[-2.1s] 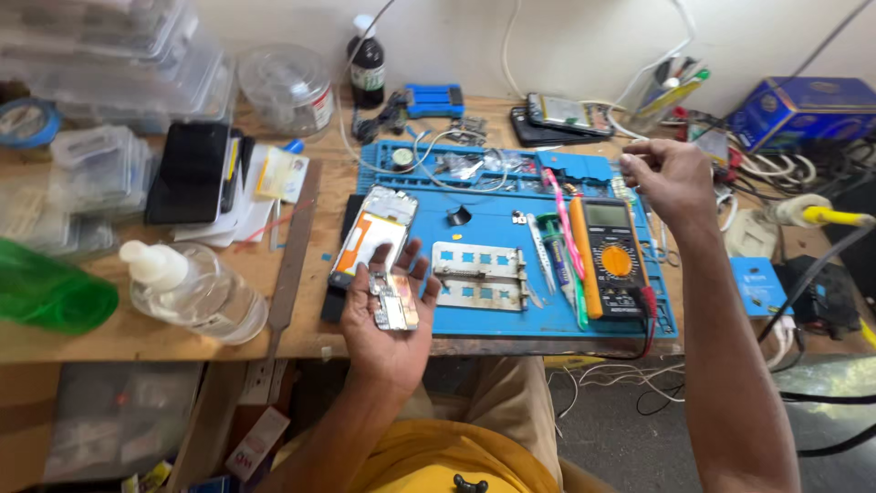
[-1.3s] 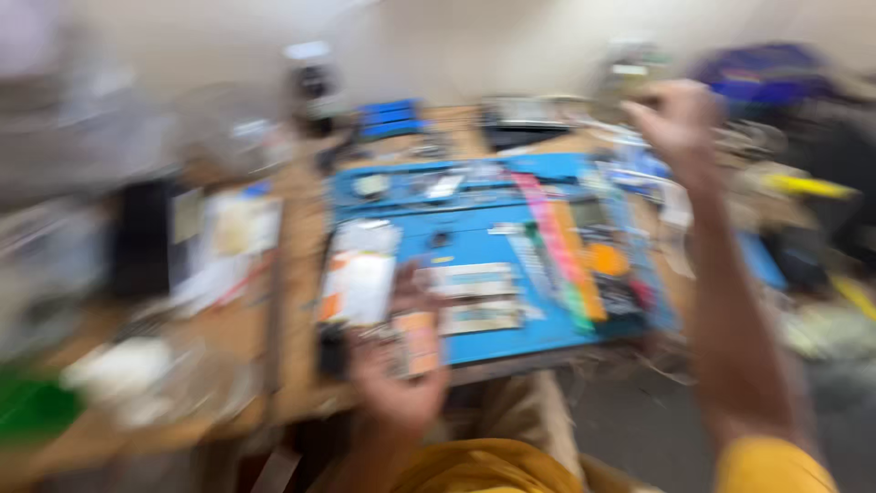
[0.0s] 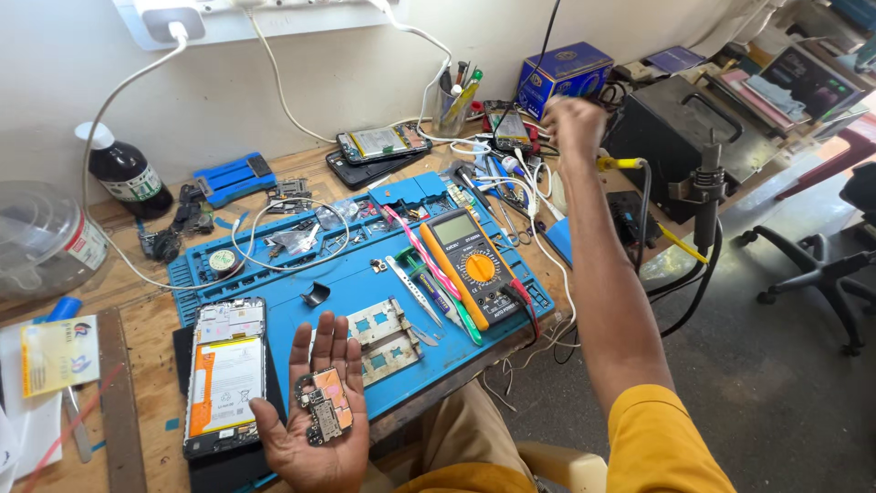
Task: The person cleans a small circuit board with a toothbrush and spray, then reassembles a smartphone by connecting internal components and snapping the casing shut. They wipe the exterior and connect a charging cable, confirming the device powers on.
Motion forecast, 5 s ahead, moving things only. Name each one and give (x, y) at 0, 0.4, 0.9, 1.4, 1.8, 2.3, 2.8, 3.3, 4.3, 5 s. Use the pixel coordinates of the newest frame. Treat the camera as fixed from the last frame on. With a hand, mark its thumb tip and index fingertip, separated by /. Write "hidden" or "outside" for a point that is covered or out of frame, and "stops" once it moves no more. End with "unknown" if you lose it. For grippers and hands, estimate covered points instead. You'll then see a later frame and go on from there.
small circuit board: (323, 405) (339, 413) (334, 416) (348, 415) (341, 408) (330, 398) (326, 400) (337, 396) (424, 304) (350, 236)
light blue cloth: (509, 164) (508, 140) (506, 105) (349, 359) (338, 374) (357, 444) (329, 411) (440, 206) (477, 173) (477, 173)
opened smartphone with orange-edged battery: (227, 374) (227, 374) (227, 374) (227, 374) (227, 374) (227, 374) (227, 374) (227, 374) (230, 352) (312, 340)
left hand: (247, 401)/(306, 326) (266, 408)/(315, 337) (266, 409)/(308, 336) (281, 381)/(330, 305) (282, 368)/(333, 298) (223, 406)/(300, 307) (218, 421)/(306, 309) (273, 370)/(324, 311) (258, 380)/(162, 338) (301, 339)/(285, 306)
right hand: (548, 101)/(545, 104) (492, 159)/(493, 155) (527, 99)/(527, 102) (372, 457)/(350, 375) outside/(335, 389) (385, 460)/(354, 446) (356, 449)/(318, 447) (430, 274)/(417, 248) (443, 311)/(435, 291) (378, 243)/(372, 215)

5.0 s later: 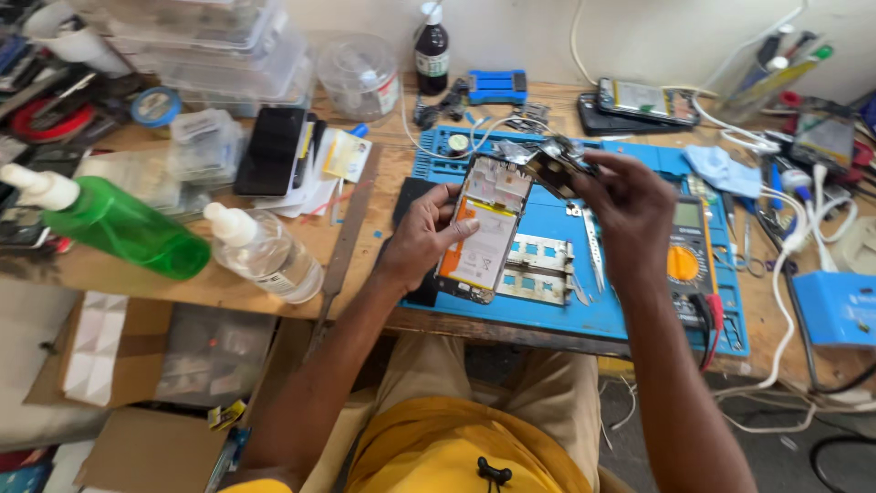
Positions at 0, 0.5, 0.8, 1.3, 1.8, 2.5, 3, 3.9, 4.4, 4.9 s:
small circuit board: (557, 166) (512, 194) (510, 197) (509, 202) (511, 202) (510, 206) (514, 204) (514, 200) (501, 190) (503, 195)
opened smartphone with orange-edged battery: (483, 227) (499, 245) (499, 244) (499, 245) (501, 246) (500, 248) (500, 248) (500, 243) stops
left hand: (475, 224)/(478, 197) (493, 240)/(495, 218) (493, 238)/(493, 220) (492, 239)/(491, 218) (496, 240)/(494, 218) (480, 202)/(488, 218) (490, 195)/(494, 214) (490, 193)/(501, 199) (482, 184)/(490, 163) (478, 185)/(495, 173)
right hand: (577, 183)/(586, 156) (534, 197)/(532, 174) (533, 199)/(531, 178) (535, 196)/(528, 180) (535, 198)/(533, 185) (536, 195)/(536, 176) (544, 201)/(545, 182) (547, 192)/(547, 179) (525, 223)/(524, 210) (536, 194)/(537, 172)

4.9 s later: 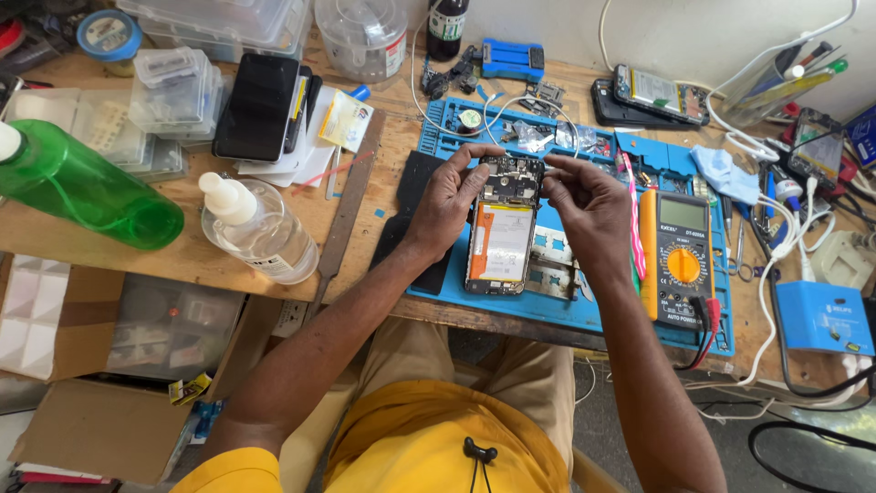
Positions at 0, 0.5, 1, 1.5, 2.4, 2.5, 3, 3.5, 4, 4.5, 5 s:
small circuit board: (511, 181) (511, 181) (513, 183) (509, 182) (480, 204) (480, 204) (481, 206) stops
opened smartphone with orange-edged battery: (502, 226) (505, 227) (505, 229) (501, 227) (478, 252) (479, 253) stops
silver tweezers: (605, 258) (605, 258) (605, 258) (605, 258) (665, 227) (652, 240) (571, 216) (567, 229) (568, 226) (596, 220) (526, 176)
left hand: (486, 167)/(504, 156) (487, 170)/(505, 156) (488, 172)/(507, 155) (490, 180)/(500, 155) (461, 197)/(470, 178) (460, 199)/(470, 181) (462, 201)/(471, 183) (454, 194)/(469, 182) (460, 199)/(473, 185) stops
right hand: (545, 182)/(548, 159) (539, 179)/(542, 162) (544, 179)/(540, 162) (602, 174)/(602, 158) (644, 253)/(673, 206) (602, 249)/(630, 204) (524, 225)/(549, 199) (524, 229)/(542, 221) (527, 227)/(545, 218) (575, 206)/(576, 208) (503, 197)/(503, 198)

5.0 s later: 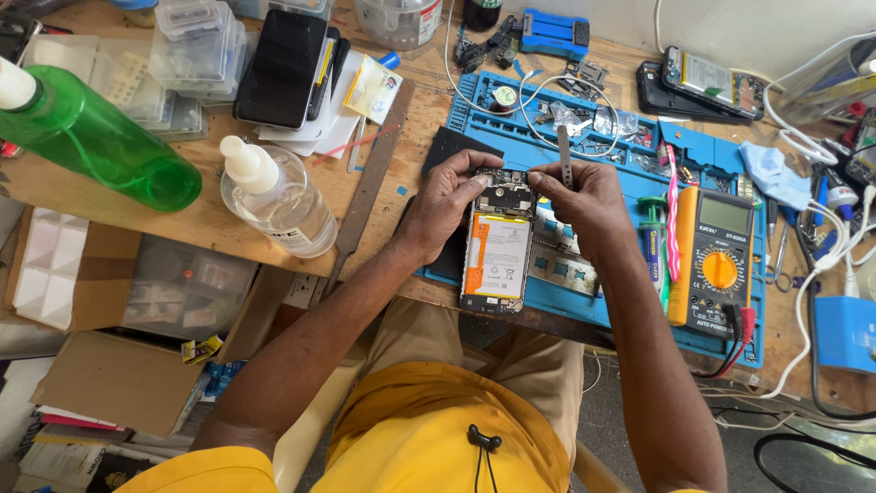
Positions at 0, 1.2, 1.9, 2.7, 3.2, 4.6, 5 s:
silver tweezers: (564, 155) (551, 178) (545, 172) (524, 191) (514, 194) (565, 208) (565, 208)
left hand: (485, 177)/(499, 167) (497, 192)/(501, 169) (502, 196)/(501, 179) (500, 199)/(504, 180) (501, 199)/(506, 180) (506, 208)/(497, 170) (501, 207)/(496, 170)
right hand: (531, 178)/(530, 179) (535, 197)/(530, 182) (519, 196)/(522, 195) (506, 222)/(521, 183) (502, 222)/(511, 193) (532, 237)/(528, 215) (523, 250)/(520, 218)

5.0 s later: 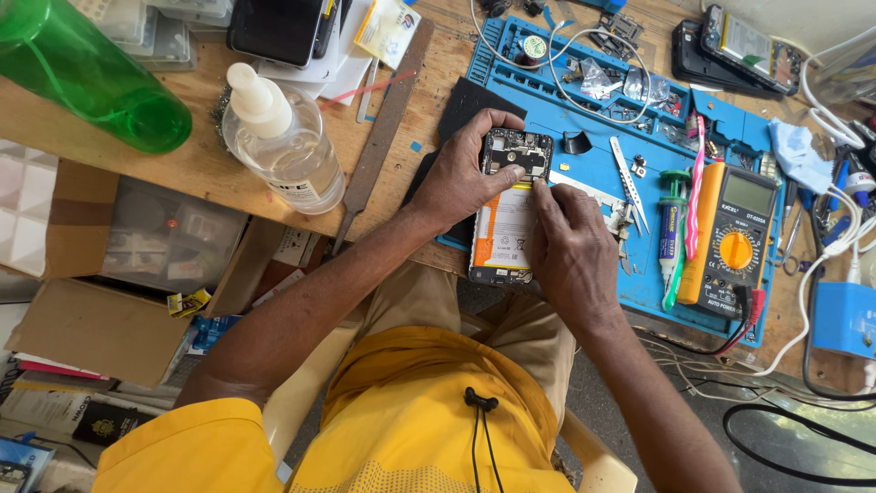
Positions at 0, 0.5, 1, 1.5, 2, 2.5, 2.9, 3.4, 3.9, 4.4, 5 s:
opened smartphone with orange-edged battery: (509, 207) (511, 207) (514, 201) (563, 207) (491, 219) (498, 218) (499, 215) (500, 213) (501, 207) stops
metal circuit board holder: (597, 208) (597, 208) (597, 208) (597, 208) (597, 208) (580, 194) (564, 215) stops
left hand: (521, 171)/(519, 130) (522, 168)/(522, 130) (506, 132)/(525, 119) (496, 161)/(511, 115) (444, 200)/(443, 184) (460, 208)/(458, 192) (464, 208)/(461, 192) (465, 201)/(461, 189) (468, 192)/(462, 180) stops
right hand: (540, 218)/(540, 184) (542, 221)/(541, 178) (543, 214)/(544, 170) (558, 238)/(563, 181) (614, 218)/(611, 181) (567, 225)/(582, 184) (524, 210)/(517, 200) (511, 207)/(512, 197) (513, 201)/(508, 191) stops

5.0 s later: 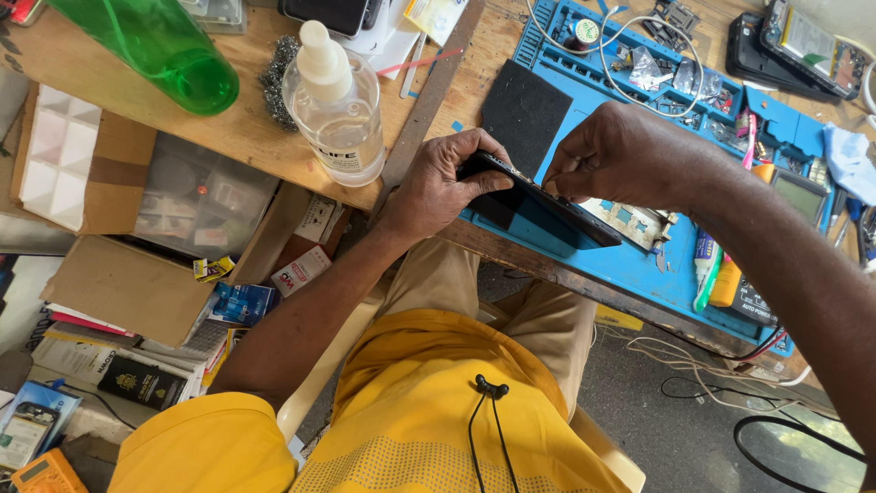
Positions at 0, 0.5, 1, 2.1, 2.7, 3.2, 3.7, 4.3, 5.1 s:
opened smartphone with orange-edged battery: (543, 200) (543, 200) (544, 199) (576, 207) (576, 212) (572, 185) (582, 184) (566, 232) (705, 40)
left hand: (513, 184)/(506, 171) (514, 184)/(507, 171) (513, 183)/(507, 168) (515, 228)/(516, 216) (529, 223)/(535, 226) (577, 138)/(579, 103) (543, 130)/(586, 134) (537, 188)/(601, 203) outside/(764, 6)
right hand: (552, 193)/(550, 184) (552, 193)/(550, 184) (551, 191)/(551, 184) (598, 235)/(596, 217) (589, 236)/(590, 220) (574, 224)/(578, 208) (585, 226)/(589, 202) (554, 174)/(645, 92) (653, 303)/(728, 283)

